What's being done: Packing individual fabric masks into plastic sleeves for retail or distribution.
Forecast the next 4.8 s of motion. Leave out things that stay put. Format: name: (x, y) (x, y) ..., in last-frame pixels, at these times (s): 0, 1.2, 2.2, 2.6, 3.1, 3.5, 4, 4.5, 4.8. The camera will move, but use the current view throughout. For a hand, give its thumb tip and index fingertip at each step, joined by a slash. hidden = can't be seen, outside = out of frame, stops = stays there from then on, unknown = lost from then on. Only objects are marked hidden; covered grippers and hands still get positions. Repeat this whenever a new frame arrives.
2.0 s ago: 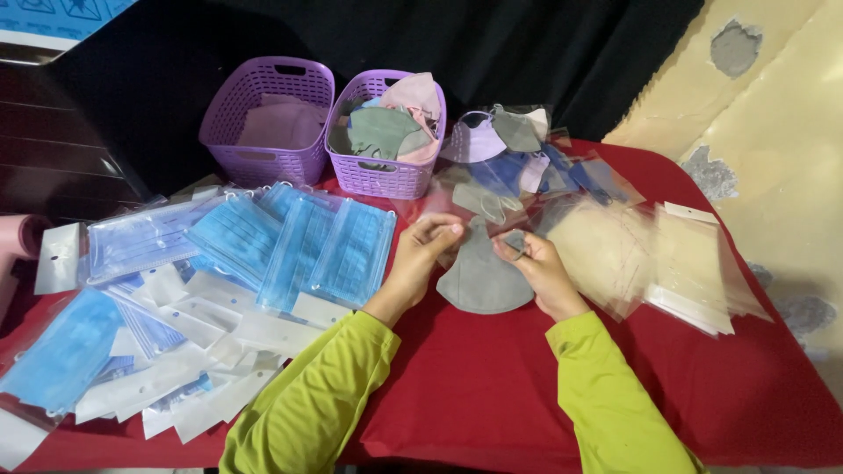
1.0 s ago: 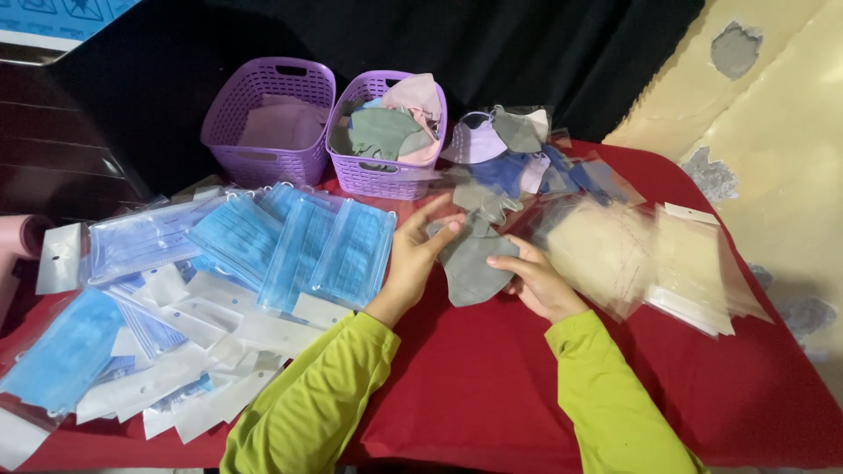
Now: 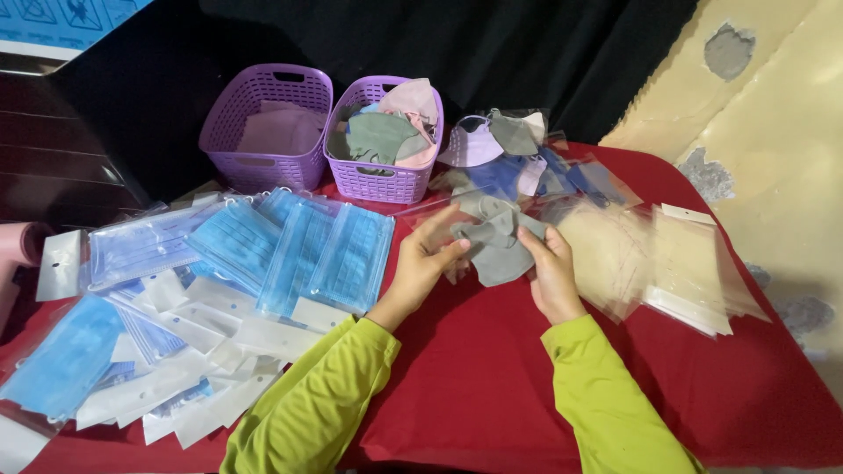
gray fabric mask: (499, 248) (480, 268) (470, 263) (470, 270) (467, 241) (469, 231) (474, 222) (465, 228) (461, 223)
left hand: (466, 242)/(457, 199) (471, 245)/(459, 204) (474, 250)/(465, 213) (480, 259)/(475, 218) (452, 227)/(436, 193) (468, 238)/(456, 213) (483, 254)/(480, 240) (473, 246)/(472, 234) (481, 250)/(485, 246)
right hand: (517, 228)/(520, 225) (486, 250)/(489, 225) (495, 249)/(488, 227) (495, 259)/(479, 218) (495, 246)/(512, 229) (485, 254)/(498, 247) (494, 244)/(507, 239) (490, 255)/(508, 239) (496, 242)/(515, 230)

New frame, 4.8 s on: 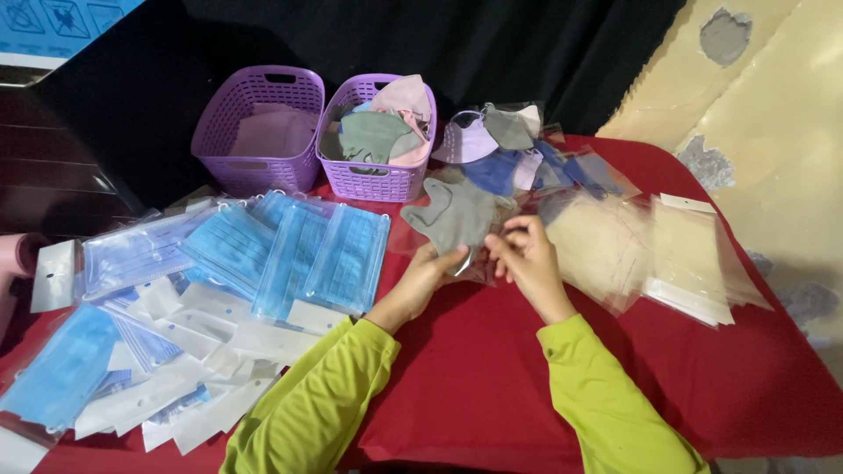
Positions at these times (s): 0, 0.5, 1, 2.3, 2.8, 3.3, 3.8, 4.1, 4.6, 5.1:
gray fabric mask: (456, 219) (480, 178) (482, 144) stops
clear plastic sleeve: (456, 221) (480, 180) (481, 145) stops
sage green fabric mask: (371, 136) (371, 136) (371, 136) (485, 267) stops
clear plastic sleeve: hidden hidden hidden hidden (574, 238) (544, 230) (458, 233) (455, 233) (460, 228) (414, 214)
left hand: (475, 245)/(479, 241) (482, 258)/(488, 262) (444, 210)/(443, 189) (500, 308)/(489, 280) (495, 295)/(481, 277) (496, 296)/(479, 268) (448, 236)/(424, 204) (448, 235)/(428, 208) (436, 227)/(427, 214) (426, 217)/(416, 204)
right hand: (491, 237)/(509, 225) (525, 218)/(533, 201) (505, 235)/(514, 216) (570, 239)/(580, 237) (573, 238)/(576, 230) (539, 229)/(538, 223) (492, 238)/(491, 223) (487, 244)/(489, 226) (487, 263)/(502, 237) (486, 270)/(501, 248)

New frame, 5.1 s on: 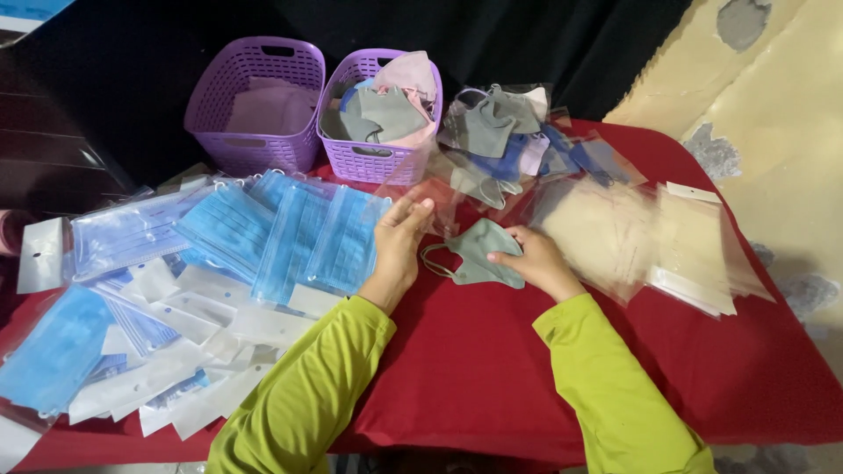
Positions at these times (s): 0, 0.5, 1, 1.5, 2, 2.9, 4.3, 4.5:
sage green fabric mask: (486, 254) (530, 212) (503, 230) (502, 228) (497, 241) (511, 218) (492, 229) (483, 226)
clear plastic sleeve: (419, 198) (423, 200) (439, 192) (444, 188) (447, 194) (447, 211) (467, 210) (463, 212)
left hand: (432, 201)/(421, 188) (420, 198)/(414, 184) (425, 199)/(423, 186) (441, 207)/(443, 191) (440, 205)/(448, 191) (455, 221)/(452, 195) (466, 233)/(433, 172) (469, 231)/(436, 169)
right hand: (490, 257)/(505, 235) (531, 215)/(540, 203) (505, 238)/(511, 229) (504, 229)/(509, 214) (497, 239)/(502, 220) (507, 225)/(543, 182) (503, 225)/(504, 212) (496, 230)/(502, 217)

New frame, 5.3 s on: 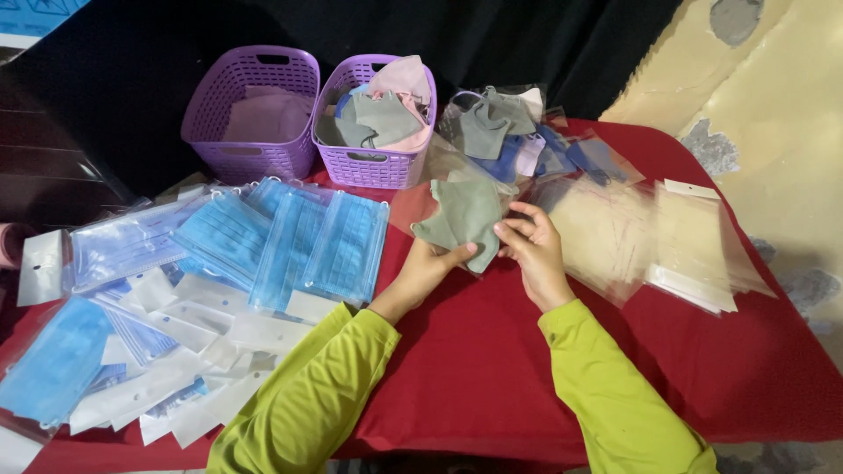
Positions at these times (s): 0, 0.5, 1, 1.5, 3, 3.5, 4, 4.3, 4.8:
sage green fabric mask: (465, 221) (462, 213) (459, 211) (502, 160) (511, 145) stops
clear plastic sleeve: (454, 211) (456, 210) (460, 213) (499, 164) (508, 148) stops
light gray fabric mask: (386, 120) (386, 120) (386, 120) (386, 120) (499, 131) (501, 274) (497, 276) (498, 272) (481, 273)
clear plastic sleeve: hidden hidden hidden hidden (579, 219) (579, 219) (575, 223) (562, 217) (467, 207)
left hand: (484, 233)/(478, 231) (488, 252)/(480, 262) (481, 254)/(483, 260) (486, 272)/(469, 230) (482, 157)/(498, 141) (508, 301)/(505, 269) (507, 307)/(504, 272) (509, 294)/(500, 264) (452, 211)/(450, 186)
right hand: (496, 226)/(510, 205) (497, 224)/(517, 202) (530, 206)/(540, 190) (536, 201)/(532, 191) (571, 222)/(589, 210) (573, 222)/(587, 218) (575, 224)/(575, 222) (579, 201)/(590, 178) (475, 259)/(474, 233)

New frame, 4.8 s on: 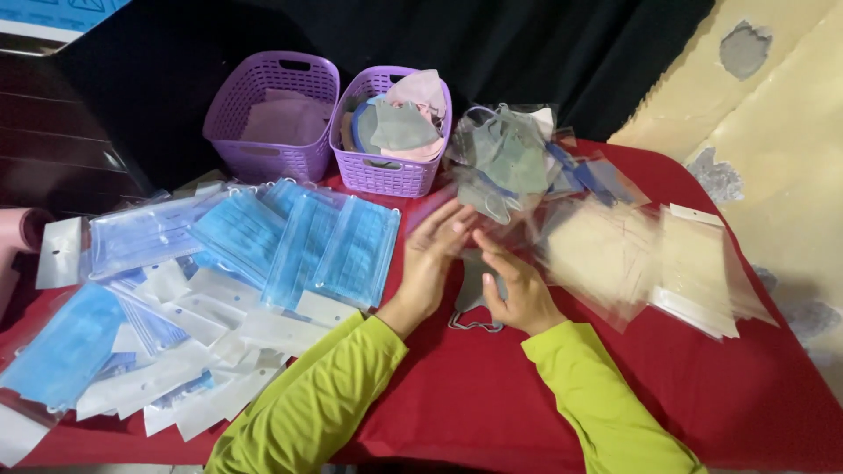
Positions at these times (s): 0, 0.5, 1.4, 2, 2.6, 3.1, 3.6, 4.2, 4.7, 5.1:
light gray fabric mask: (479, 286) (479, 286) (489, 288) (540, 228) (507, 252) (495, 255) (504, 255) (509, 253) (522, 238) (525, 230)
clear plastic sleeve: (474, 221) (472, 229) (448, 227) (441, 231) (442, 227) (446, 222) (450, 221) (453, 219) (458, 229) (458, 230)
left hand: (459, 225)/(459, 200) (466, 231)/(465, 213) (445, 228)/(412, 191) (438, 229)/(397, 180) (432, 218)/(403, 183) (435, 218)/(412, 184) (445, 221)/(427, 184) (450, 227)/(438, 190) (455, 232)/(448, 195) (458, 235)/(442, 198)
right hand: (479, 272)/(480, 247) (502, 245)/(512, 217) (492, 289)/(511, 283) (532, 230)/(543, 208) (511, 251)/(512, 228) (495, 257)/(502, 233) (502, 260)/(506, 231) (508, 256)/(511, 231) (519, 242)/(525, 218) (517, 230)/(548, 203)

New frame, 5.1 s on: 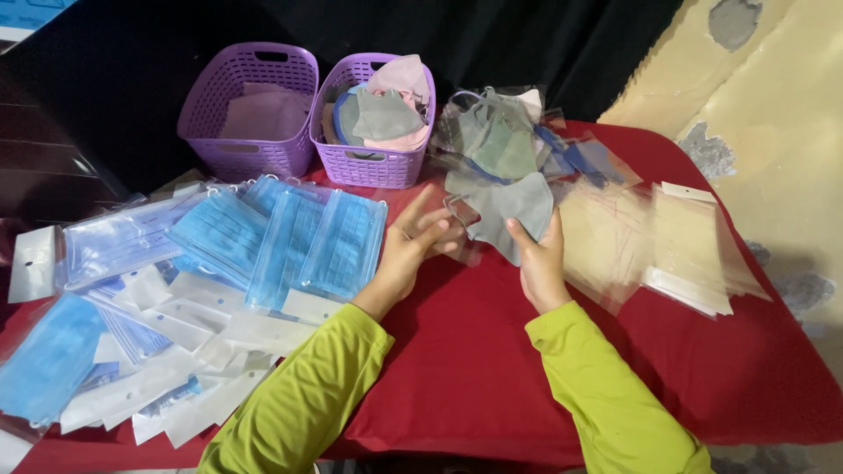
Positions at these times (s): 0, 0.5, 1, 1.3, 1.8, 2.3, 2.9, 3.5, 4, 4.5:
light gray fabric mask: (511, 216) (513, 214) (504, 221) (495, 223) (475, 217) (469, 217) (466, 216) (458, 216) (456, 217) (465, 214)
clear plastic sleeve: (445, 219) (450, 219) (463, 209) (452, 211) (455, 201) (453, 205) stops
left hand: (445, 224)/(428, 186) (451, 227)/(431, 191) (462, 237)/(434, 182) (462, 240)/(432, 181) (458, 232)/(421, 177) (470, 245)/(456, 215) (467, 230)/(468, 222) (468, 228)/(457, 208) (483, 261)/(471, 235) (453, 231)/(425, 181)
right hand: (505, 215)/(536, 186) (512, 216)/(548, 186) (488, 226)/(535, 191) (489, 219)/(502, 204) (489, 225)/(488, 220) (487, 230)/(483, 236) (489, 224)/(480, 233) (487, 227)/(479, 235) (491, 232)/(478, 235) (495, 232)/(487, 222)

